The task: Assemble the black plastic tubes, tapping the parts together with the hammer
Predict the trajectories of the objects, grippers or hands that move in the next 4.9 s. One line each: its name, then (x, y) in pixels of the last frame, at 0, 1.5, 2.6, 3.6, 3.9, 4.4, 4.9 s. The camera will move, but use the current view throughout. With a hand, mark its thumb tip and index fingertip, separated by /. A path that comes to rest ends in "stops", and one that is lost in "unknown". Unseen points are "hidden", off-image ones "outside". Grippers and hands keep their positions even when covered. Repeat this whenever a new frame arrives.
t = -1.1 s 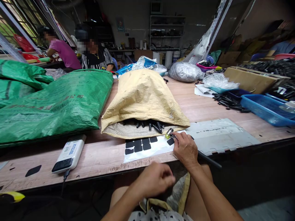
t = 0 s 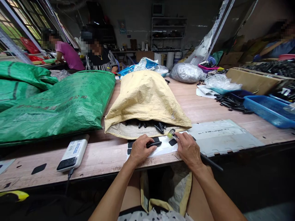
small hammer with yellow tip and black handle: (177, 137) (175, 138) (175, 137) (176, 137) (175, 137) (169, 145) (167, 142)
left hand: (155, 146)/(154, 144) (154, 146)/(155, 143) (162, 197)/(163, 192) (158, 130)/(154, 132) (155, 143)/(155, 141) stops
right hand: (178, 139)/(174, 134) (178, 140)/(174, 135) (177, 140)/(174, 135) (176, 140)/(174, 135) (176, 141)/(175, 135) (172, 147)/(166, 142) (169, 144)/(164, 139)

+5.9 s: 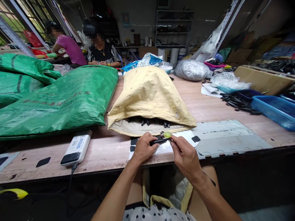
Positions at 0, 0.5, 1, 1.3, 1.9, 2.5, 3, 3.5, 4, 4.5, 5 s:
small hammer with yellow tip and black handle: (172, 140) (182, 133) (182, 133) (183, 134) (183, 133) (183, 133) (174, 139) (169, 140) (176, 135) stops
black plastic tube: (160, 136) (160, 136) (160, 136) (160, 136) (160, 136) (161, 138) (157, 139) (156, 139) (157, 139) (157, 140) (173, 168)
left hand: (157, 144)/(160, 141) (157, 145)/(158, 141) (158, 148)/(160, 144) (170, 182)/(171, 181) (179, 181)/(179, 177) (162, 141)/(161, 138) (159, 142)/(159, 139) (159, 142)/(159, 139) (158, 142)/(159, 139) (157, 143)/(157, 140) (171, 174)/(173, 169)
right hand: (173, 144)/(167, 137) (183, 136)/(179, 130) (183, 136)/(181, 131) (183, 136)/(181, 131) (183, 136)/(181, 131) (183, 136)/(181, 131) (175, 140)/(171, 135) (170, 142)/(164, 136) (177, 137)/(173, 132) (178, 136)/(176, 132) (178, 136)/(176, 132)

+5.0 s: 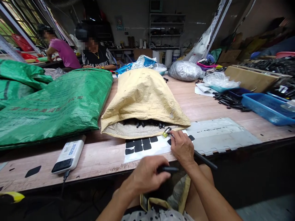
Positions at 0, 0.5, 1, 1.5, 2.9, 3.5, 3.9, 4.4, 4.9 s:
small hammer with yellow tip and black handle: (171, 135) (172, 136) (172, 135) (171, 135) (171, 135) (173, 136) (168, 139) (161, 145) (167, 140)
black plastic tube: hidden hidden hidden hidden (160, 146) (155, 143) stops
left hand: (166, 175)/(168, 170) (166, 197)/(166, 192) (156, 125)/(157, 128) (159, 130)/(156, 134) (158, 146)/(161, 144) (156, 146)/(157, 142) stops
right hand: (172, 137)/(170, 133) (172, 137)/(170, 133) (172, 137)/(170, 133) (172, 137)/(170, 132) (163, 147)/(165, 149) (173, 140)/(174, 136) (172, 143)/(167, 138) (166, 148)/(160, 140) (170, 144)/(165, 137)

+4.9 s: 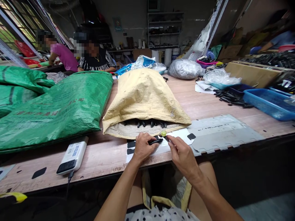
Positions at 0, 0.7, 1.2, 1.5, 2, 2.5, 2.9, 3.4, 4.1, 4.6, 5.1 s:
small hammer with yellow tip and black handle: (168, 139) (180, 132) (175, 135) (178, 132) (178, 132) (178, 132) (178, 131) (178, 132) (179, 132) (162, 143) (166, 142)
black plastic tube: (155, 141) (155, 141) (155, 141) (155, 142) (158, 150) hidden hidden hidden hidden hidden hidden
black plastic tube: hidden hidden hidden hidden hidden hidden hidden (141, 127) (155, 141) stops
left hand: (157, 144)/(157, 141) (157, 143)/(157, 141) (156, 143)/(157, 142) (156, 144)/(157, 142) (158, 154)/(160, 151) (163, 193)/(163, 189) (153, 131)/(153, 135) (142, 132)/(139, 133) (154, 144)/(155, 141) stops
right hand: (171, 143)/(166, 136) (182, 135)/(179, 129) (178, 138)/(174, 133) (181, 137)/(177, 131) (181, 136)/(177, 130) (180, 136)/(177, 130) (180, 136)/(177, 130) (180, 136)/(177, 131) (181, 136)/(177, 129) (165, 146)/(159, 139) (170, 144)/(164, 137)

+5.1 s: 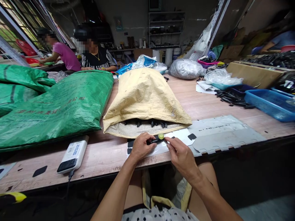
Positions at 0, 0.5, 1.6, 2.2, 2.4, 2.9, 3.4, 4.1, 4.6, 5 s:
small hammer with yellow tip and black handle: (167, 141) (181, 132) (180, 131) (181, 132) (180, 131) (180, 132) (167, 139) (168, 138) (177, 132) (178, 133)
black plastic tube: hidden hidden hidden (152, 123) (153, 129) (157, 141) stops
left hand: (155, 143)/(156, 140) (153, 144)/(156, 140) (171, 187)/(171, 184) (153, 125)/(151, 126) (151, 133)/(150, 132) (157, 144)/(156, 141) (156, 144)/(156, 141) stops
right hand: (171, 144)/(165, 137) (184, 135)/(180, 130) (183, 135)/(181, 131) (183, 135)/(180, 131) (183, 136)/(180, 131) (182, 135)/(181, 130) (170, 143)/(164, 136) (170, 142)/(164, 135) (179, 135)/(176, 130) (180, 136)/(178, 131)

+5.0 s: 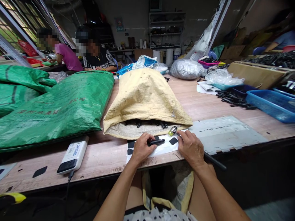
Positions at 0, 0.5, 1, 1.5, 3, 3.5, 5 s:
small hammer with yellow tip and black handle: (178, 134) (178, 133) (178, 134) (178, 133) (167, 139) (168, 137) (180, 132)
black plastic tube: (156, 142) (165, 158) hidden hidden hidden hidden hidden
left hand: (154, 145)/(155, 141) (162, 163)/(164, 159) (163, 195)/(164, 190) (146, 127)/(144, 126) (156, 143)/(158, 140) (156, 143)/(159, 140) (166, 186)/(165, 187)
right hand: (180, 137)/(178, 132) (180, 137)/(178, 132) (180, 137)/(178, 132) (180, 137)/(178, 132) (170, 142)/(165, 136) (170, 142)/(165, 135) (183, 135)/(180, 130)

